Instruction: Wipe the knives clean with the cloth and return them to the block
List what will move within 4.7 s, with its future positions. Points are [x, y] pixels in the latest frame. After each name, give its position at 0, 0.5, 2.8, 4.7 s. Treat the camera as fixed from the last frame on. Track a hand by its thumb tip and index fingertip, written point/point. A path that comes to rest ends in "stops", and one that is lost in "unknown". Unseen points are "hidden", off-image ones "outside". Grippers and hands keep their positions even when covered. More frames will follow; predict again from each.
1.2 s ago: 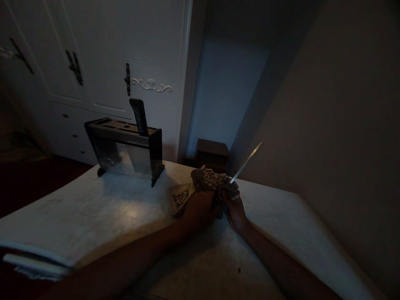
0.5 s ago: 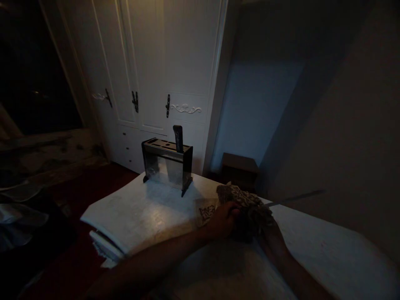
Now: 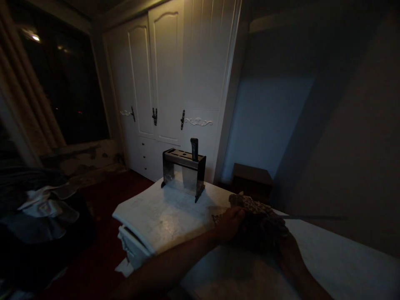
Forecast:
slim black-handled knife: [286, 217] [286, 217] [172, 124] [184, 151]
left hand: [244, 211]/[249, 213] [249, 219]/[249, 218] [165, 90]/[168, 91] [186, 136]/[185, 135]
right hand: [267, 224]/[266, 221] [266, 225]/[266, 223] [275, 220]/[272, 216] [265, 227]/[264, 223]

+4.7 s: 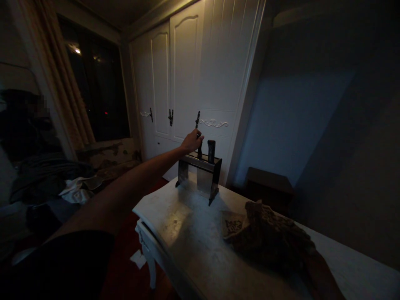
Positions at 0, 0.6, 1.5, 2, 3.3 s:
brown patterned cloth: [269, 236] [269, 236] [276, 234] [282, 243] outside
left hand: [202, 137]/[201, 136] [200, 136]/[197, 135] [261, 218]/[265, 215] [274, 239]/[270, 220] [273, 237]/[271, 231]
right hand: [287, 242]/[286, 236] [285, 241]/[285, 235] [297, 232]/[291, 227] [303, 231]/[309, 229] outside

